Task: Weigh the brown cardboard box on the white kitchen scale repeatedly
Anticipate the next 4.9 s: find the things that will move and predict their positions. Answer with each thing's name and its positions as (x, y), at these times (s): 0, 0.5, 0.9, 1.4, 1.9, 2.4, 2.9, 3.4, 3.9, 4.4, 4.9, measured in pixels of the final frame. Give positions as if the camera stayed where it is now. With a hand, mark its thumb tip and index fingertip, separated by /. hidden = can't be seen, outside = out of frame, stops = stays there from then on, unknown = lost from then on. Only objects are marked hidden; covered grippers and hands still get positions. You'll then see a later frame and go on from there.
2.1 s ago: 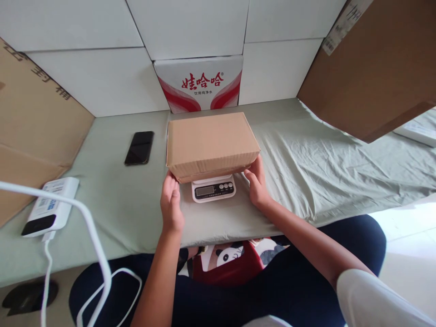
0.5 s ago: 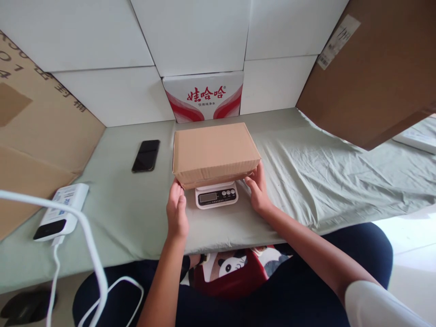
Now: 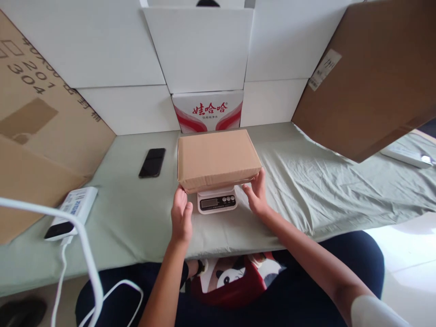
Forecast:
brown cardboard box: (217, 160) (211, 140) (212, 143) (212, 142) (212, 141) (214, 137) (220, 165) (216, 163) stops
left hand: (190, 200)/(184, 181) (184, 153)/(186, 151) (184, 154)/(187, 153) (168, 153)/(172, 147) (191, 156)/(190, 147) (193, 169)/(183, 150) (193, 206)/(183, 184) (192, 202)/(180, 181) (190, 202)/(179, 181) (165, 194)/(173, 182) (163, 194)/(173, 181)
right hand: (245, 184)/(253, 162) (229, 153)/(236, 142) (232, 153)/(237, 146) (238, 150)/(241, 142) (236, 147)/(236, 139) (237, 159)/(246, 140) (249, 189)/(255, 167) (246, 188)/(252, 165) (248, 189)/(253, 166) (260, 178)/(260, 163) (259, 178)/(257, 164)

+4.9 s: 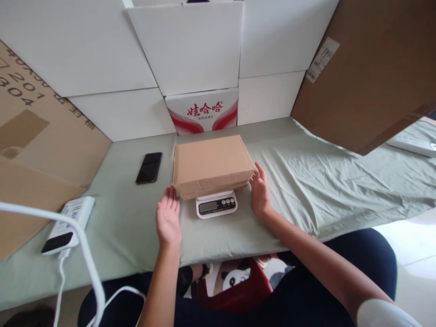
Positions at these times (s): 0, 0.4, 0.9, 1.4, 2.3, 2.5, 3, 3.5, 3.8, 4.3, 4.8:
brown cardboard box: (213, 166) (213, 166) (213, 166) (213, 166) (212, 166) (212, 166) (204, 164) (201, 141) (205, 144) stops
left hand: (157, 201)/(169, 186) (161, 202)/(171, 185) (166, 204)/(173, 186) (168, 206)/(174, 187) (170, 208)/(175, 187) (171, 208)/(176, 187) (167, 204)/(169, 184) (175, 160)/(179, 157) (173, 160)/(178, 157) (173, 160)/(178, 155) (178, 159)/(182, 156)
right hand: (257, 178)/(255, 163) (257, 178)/(253, 163) (256, 178)/(252, 164) (255, 178)/(251, 165) (252, 182)/(249, 166) (251, 183)/(247, 167) (243, 180)/(248, 153) (226, 150)/(229, 135) (232, 147)/(236, 133) (234, 147)/(238, 134) (227, 150)/(231, 135)

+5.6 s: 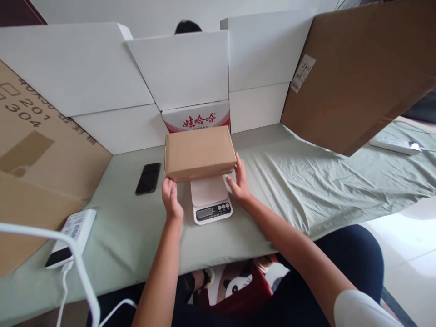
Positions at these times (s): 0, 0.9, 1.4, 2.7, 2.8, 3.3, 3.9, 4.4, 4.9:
brown cardboard box: (200, 153) (201, 175) stops
left hand: (173, 186)/(169, 173) (167, 217)/(170, 200) (171, 217)/(172, 198) (165, 217)/(167, 197) (165, 217)/(167, 197) (166, 218)/(169, 199) stops
right hand: (227, 177)/(234, 154) (235, 197)/(239, 173) (236, 193)/(239, 171) stops

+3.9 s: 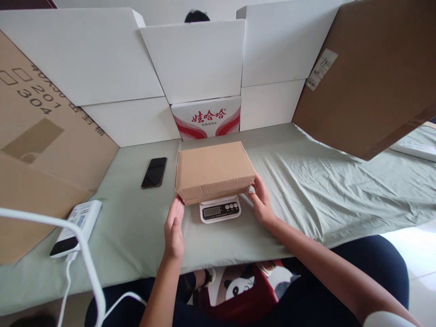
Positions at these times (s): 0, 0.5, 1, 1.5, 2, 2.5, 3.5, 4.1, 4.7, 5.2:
brown cardboard box: (215, 172) (214, 171) (214, 172) (214, 157) (211, 148) (211, 150) (211, 147) (215, 169) stops
left hand: (175, 215)/(178, 196) (176, 215)/(178, 196) (177, 216)/(178, 196) (179, 186)/(178, 168) (186, 162)/(187, 160) (182, 162)/(186, 158) (186, 161)/(191, 159) (183, 213)/(184, 194) (182, 211)/(180, 191) (178, 213)/(179, 191)
right hand: (249, 190)/(251, 171) (249, 190)/(249, 171) (249, 191)/(251, 171) (239, 173)/(246, 149) (228, 161)/(232, 145) unknown

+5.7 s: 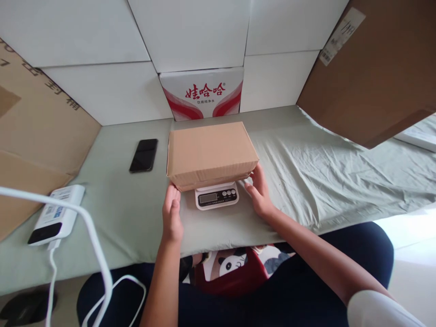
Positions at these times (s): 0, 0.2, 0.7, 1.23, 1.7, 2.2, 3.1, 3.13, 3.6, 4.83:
brown cardboard box: (211, 155) (211, 155) (211, 155) (211, 155) (212, 155) (212, 155) (204, 122) (203, 124) (203, 131) (203, 130)
left hand: (175, 199)/(176, 176) (169, 199)/(168, 175) (156, 201)/(159, 178) (161, 200)/(166, 177) (170, 199)/(176, 179) (169, 200)/(172, 178) (176, 148)/(178, 142) stops
right hand: (246, 183)/(249, 158) (249, 182)/(256, 157) (254, 176)/(262, 155) (253, 175)/(256, 156) (249, 179)/(250, 156) (250, 181)/(255, 157) (234, 140)/(242, 118) (232, 140)/(240, 119) (229, 140)/(235, 124) (228, 141)/(233, 125)

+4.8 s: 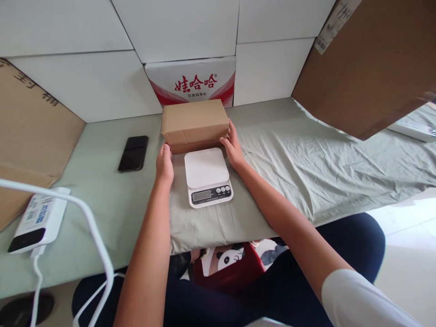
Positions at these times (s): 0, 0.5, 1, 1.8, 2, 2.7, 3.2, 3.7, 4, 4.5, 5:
brown cardboard box: (195, 125) (195, 115) (206, 146) (203, 151) (203, 151) (203, 151) (203, 151) (203, 151) (198, 146) (202, 123) (200, 126)
right hand: (221, 136)/(226, 118) (224, 139)/(232, 116) (241, 186)/(249, 153) (238, 181)/(245, 151) (239, 181)/(246, 150) (245, 176)/(253, 149) (244, 175)/(250, 149) (242, 177)/(250, 150) (236, 174)/(250, 140) (226, 137)/(237, 113) (244, 128)/(258, 112)

